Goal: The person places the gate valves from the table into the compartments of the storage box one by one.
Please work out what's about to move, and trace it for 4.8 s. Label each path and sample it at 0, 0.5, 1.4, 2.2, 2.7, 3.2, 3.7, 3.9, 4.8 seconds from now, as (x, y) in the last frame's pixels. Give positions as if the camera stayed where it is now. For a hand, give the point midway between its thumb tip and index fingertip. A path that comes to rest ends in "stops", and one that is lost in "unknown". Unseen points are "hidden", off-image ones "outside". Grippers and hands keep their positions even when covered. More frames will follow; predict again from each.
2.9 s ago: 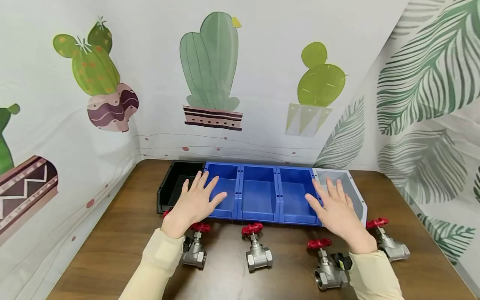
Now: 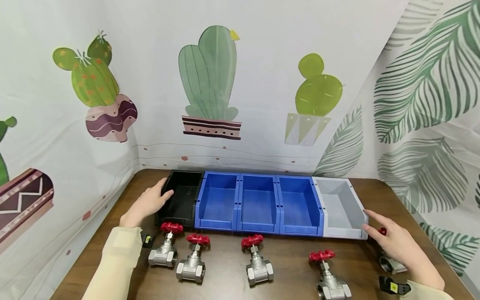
steel gate valve with red handwheel: (388, 255) (388, 255) (387, 253) (390, 254) (390, 253) (390, 252) (390, 242) (388, 237) (368, 219)
right hand: (367, 219) (381, 226) (381, 235) (385, 237) (385, 238) (385, 236) (383, 226) (380, 221) (361, 207)

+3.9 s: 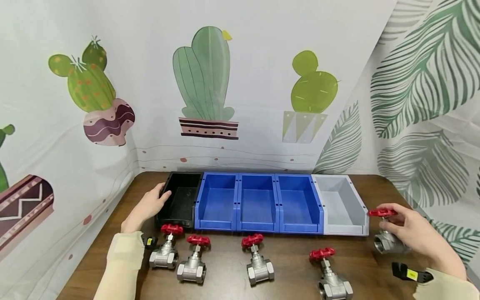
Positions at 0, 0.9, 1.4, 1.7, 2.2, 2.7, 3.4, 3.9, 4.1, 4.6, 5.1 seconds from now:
steel gate valve with red handwheel: (387, 232) (367, 216) (350, 207) (345, 206) (340, 206) (336, 205) stops
right hand: (380, 217) (361, 203) (345, 195) (341, 194) (336, 194) (334, 194) (335, 195) (335, 193) (335, 192) (335, 195) (327, 231)

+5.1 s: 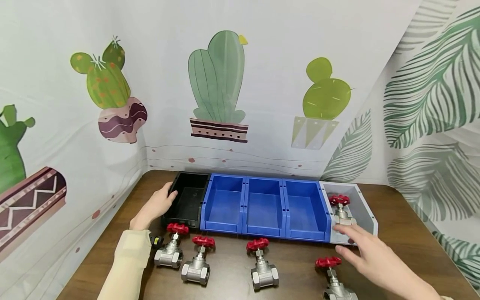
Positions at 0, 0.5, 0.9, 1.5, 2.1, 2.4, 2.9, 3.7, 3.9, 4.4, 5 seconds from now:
steel gate valve with red handwheel: (335, 283) (335, 283) (333, 283) (329, 285) (330, 287) (330, 285) (326, 267) (308, 220) (306, 214) (304, 207) (299, 209)
right hand: (336, 239) (329, 270) (327, 277) (322, 280) (321, 286) (321, 285) (319, 266) (303, 219) (300, 212) (299, 204) (297, 205)

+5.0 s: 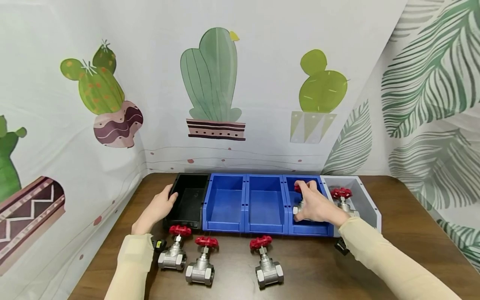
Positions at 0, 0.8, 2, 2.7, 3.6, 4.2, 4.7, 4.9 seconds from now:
right hand: (298, 202) (298, 204) (294, 195) (275, 225) (260, 251) (259, 257) (259, 254) (258, 252)

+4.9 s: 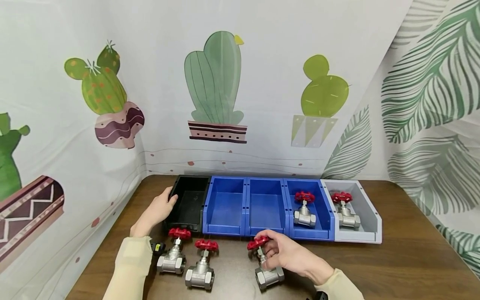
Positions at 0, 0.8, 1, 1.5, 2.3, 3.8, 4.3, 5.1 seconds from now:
steel gate valve with red handwheel: (264, 263) (264, 235) (264, 228) (262, 213) stops
right hand: (260, 255) (261, 226) (262, 219) (260, 204) (261, 197) (265, 195) (262, 194) (283, 189)

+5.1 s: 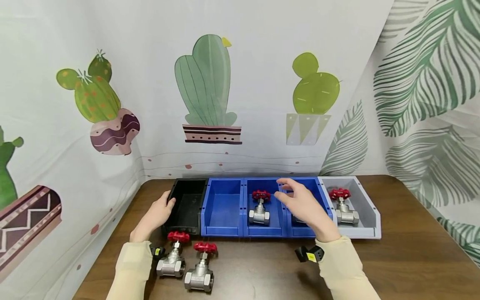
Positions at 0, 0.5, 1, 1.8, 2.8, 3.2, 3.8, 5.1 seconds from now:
left hand: (174, 195) (174, 195) (175, 195) (174, 197) (174, 197) (175, 197) (172, 195) (193, 233)
right hand: (278, 188) (313, 178) (343, 179) (368, 198) (365, 199) stops

